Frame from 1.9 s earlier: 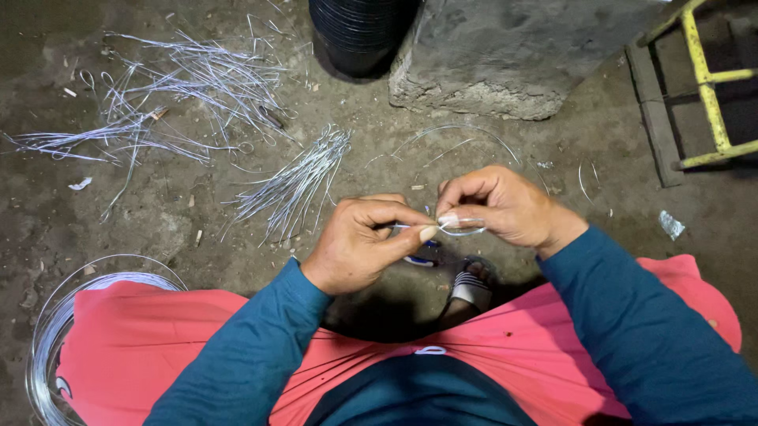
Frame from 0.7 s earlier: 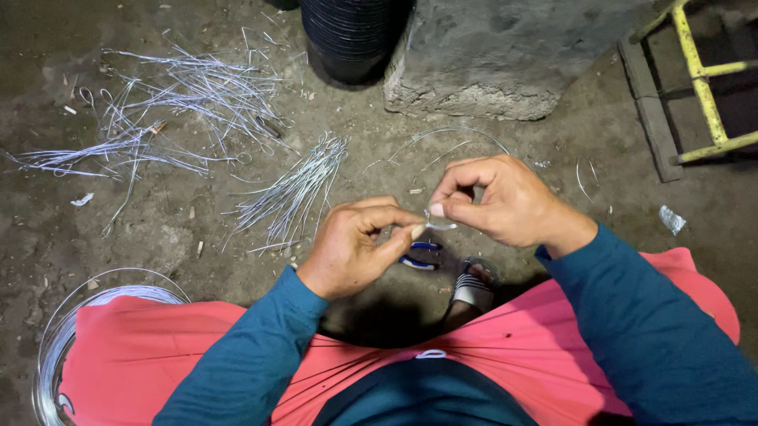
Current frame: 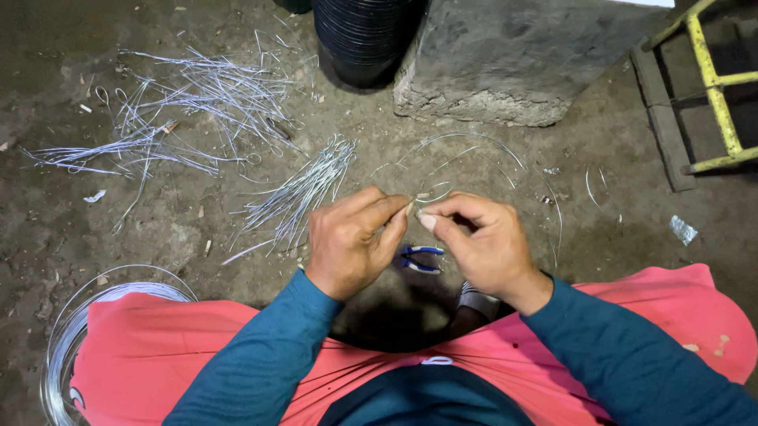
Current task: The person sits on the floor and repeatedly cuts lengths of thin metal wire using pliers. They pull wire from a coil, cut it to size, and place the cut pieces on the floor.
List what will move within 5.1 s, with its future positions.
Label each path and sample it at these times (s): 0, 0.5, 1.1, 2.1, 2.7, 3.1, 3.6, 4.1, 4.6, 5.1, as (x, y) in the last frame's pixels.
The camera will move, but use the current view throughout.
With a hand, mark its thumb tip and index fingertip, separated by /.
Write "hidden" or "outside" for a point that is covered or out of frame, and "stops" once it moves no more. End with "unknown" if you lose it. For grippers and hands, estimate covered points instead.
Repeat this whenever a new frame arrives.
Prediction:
long twisted bunch of wire strands: (413, 202) (441, 242) (419, 206) (424, 218) (426, 227) (428, 233) (431, 237) (425, 224) (436, 247) (424, 223)
left hand: (406, 211)/(406, 200) (427, 252)/(434, 244) (410, 218)/(412, 204) (411, 228)/(417, 218) (416, 236)/(419, 225) (419, 245)/(423, 233) (419, 245)/(422, 236) (420, 232)/(420, 240) (431, 258)/(430, 250) (415, 231)/(415, 225)
right hand: (431, 221)/(426, 215) (449, 235)/(445, 236) (432, 220)/(424, 220) (457, 211)/(443, 192) (440, 231)/(440, 220) (443, 239)/(444, 227) (450, 247)/(441, 241) (436, 233)/(434, 217) (448, 245)/(448, 249) (458, 224)/(452, 207)

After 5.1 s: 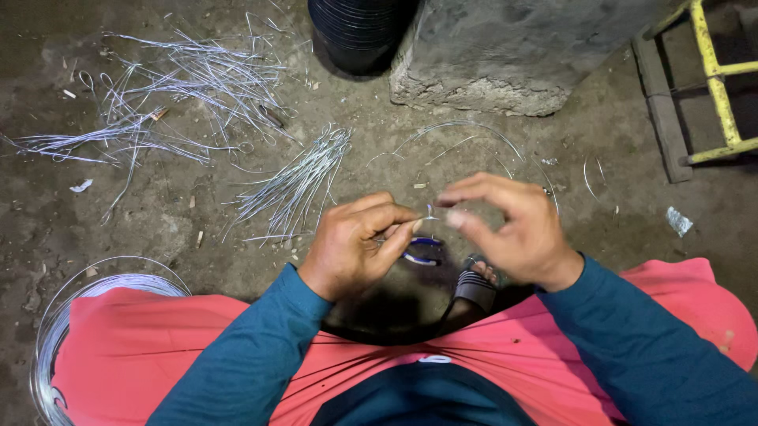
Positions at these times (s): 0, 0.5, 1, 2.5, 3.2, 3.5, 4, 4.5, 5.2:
long twisted bunch of wire strands: (423, 218) (426, 225) (428, 238) (423, 217) (424, 149) (424, 137) (417, 130) (414, 112) (441, 123)
blue and cream handled pliers: (416, 250) (416, 250) (416, 250) (416, 250) (416, 250) (402, 246) (399, 242) (389, 234) (415, 206)
left hand: (414, 226)/(413, 220) (417, 235)/(418, 227) (412, 272)/(426, 252) (426, 231)/(429, 217) (395, 199)/(394, 192) (385, 194)/(384, 183) (374, 183)/(374, 170) (365, 173)/(361, 161) (379, 180)/(377, 170)
right hand: (458, 219)/(452, 202) (437, 231)/(443, 220) (449, 258)/(454, 263) (434, 214)/(426, 217) (411, 225)/(408, 216) (416, 275)/(415, 239) (415, 257)/(414, 242) (393, 248)/(407, 249) (426, 233)/(426, 221)

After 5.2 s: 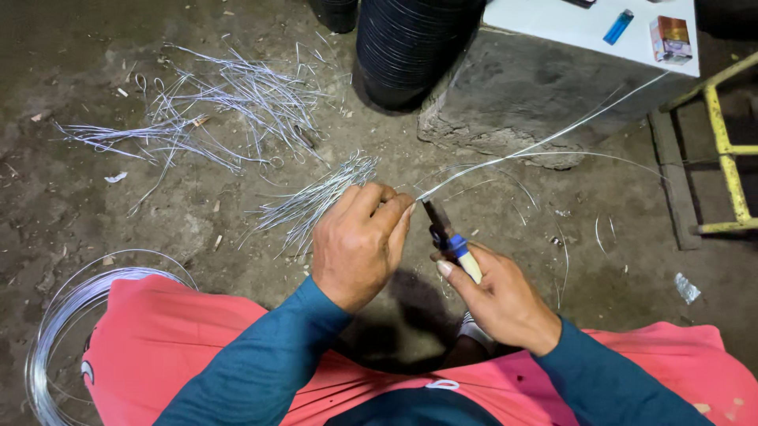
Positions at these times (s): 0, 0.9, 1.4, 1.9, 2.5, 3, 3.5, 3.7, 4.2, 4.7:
long twisted bunch of wire strands: (474, 168) (470, 156) (470, 158) (469, 162) (475, 158) (488, 172) (474, 158) (461, 156) (465, 162) (463, 166)
left hand: (409, 212)/(409, 203) (407, 218)/(409, 206) (408, 219)/(411, 207) (410, 215)/(412, 215) (409, 214)/(420, 220) (413, 228)/(427, 234) (413, 231)/(410, 210) (414, 230)/(407, 207) (411, 235)/(410, 209) (412, 225)/(414, 221)

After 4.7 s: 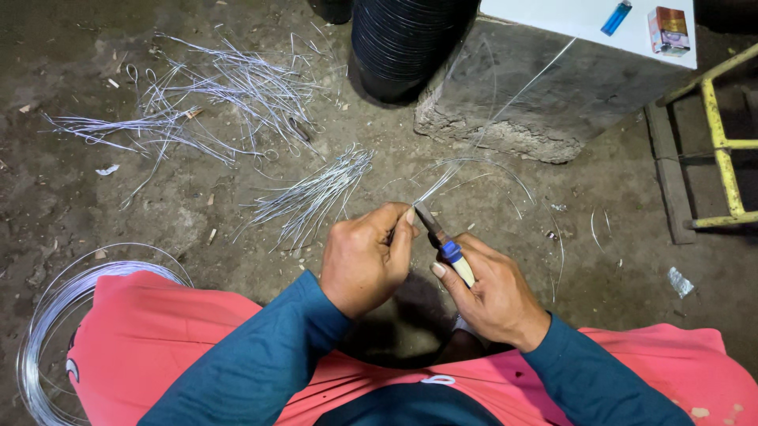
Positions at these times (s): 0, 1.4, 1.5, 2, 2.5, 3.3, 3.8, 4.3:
long twisted bunch of wire strands: (462, 160) (463, 155) (462, 153) (458, 147) (459, 150) (344, 173) (326, 180) (387, 165)
blue and cream handled pliers: (447, 246) (449, 245) (449, 245) (453, 237) (462, 222) (437, 257) (431, 264) (473, 207)
right hand: (439, 268)/(437, 244) (440, 266)/(440, 249) (441, 266)/(441, 249) (443, 259)/(443, 258) (434, 250)/(433, 251) (428, 294)/(429, 296) (425, 298)/(424, 301) (453, 229)/(449, 223)

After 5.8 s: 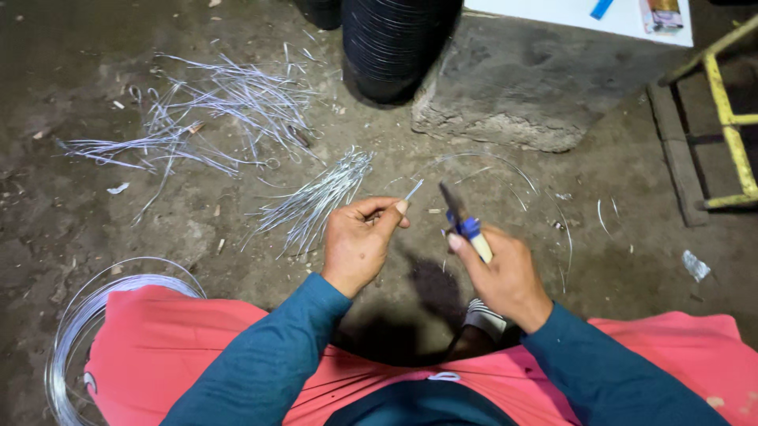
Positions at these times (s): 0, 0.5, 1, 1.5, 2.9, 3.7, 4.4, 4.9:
long twisted bunch of wire strands: (406, 199) (409, 201) (409, 203) (418, 214) (340, 201) (351, 196) (362, 187) (383, 180)
blue and cream handled pliers: (464, 225) (442, 231) (445, 232) (451, 245) (411, 268) (426, 277) stops
short thin wire piece: (465, 178) (465, 178) (465, 178) (465, 178) (465, 178) (465, 178) (464, 174) (482, 173)
left hand: (402, 206)/(405, 205) (403, 209)/(406, 208) (403, 210)/(408, 209) (414, 216)/(414, 222) (346, 219)/(353, 206) (363, 221)/(359, 200) (363, 202)/(359, 191) (378, 188)/(377, 188)
right hand: (453, 240)/(455, 238) (438, 252)/(444, 242) (443, 252)/(455, 250) (456, 268)/(446, 277) (417, 279)/(420, 274) (502, 200)/(503, 189) (472, 185)/(470, 180) (489, 178)/(484, 177)

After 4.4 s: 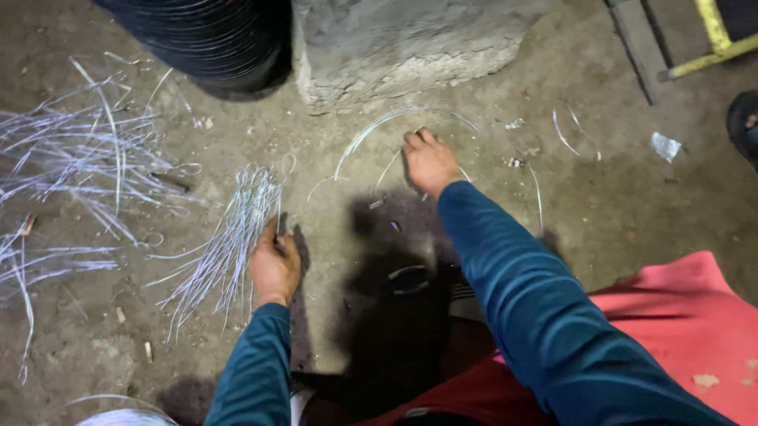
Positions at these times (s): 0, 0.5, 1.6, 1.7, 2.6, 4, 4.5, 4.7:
long twisted bunch of wire strands: (280, 215) (297, 208) (352, 285) (354, 304) (247, 334) (192, 372) (200, 366) (203, 362)
short thin wire piece: (394, 156) (414, 155) (408, 264) (404, 277) (277, 418) (384, 374) (385, 366) (389, 361)
left hand: (288, 235)/(278, 220) (295, 223)/(295, 218) (341, 317)/(339, 298) (341, 334)/(338, 314) (281, 334)/(273, 304) outside outside outside
right hand: (411, 157)/(406, 150) (427, 149)/(421, 147) (466, 258)/(455, 228) (451, 264)/(444, 245) (357, 390)/(371, 382) (404, 352)/(402, 351) (404, 345)/(402, 343) (402, 341)/(399, 333)

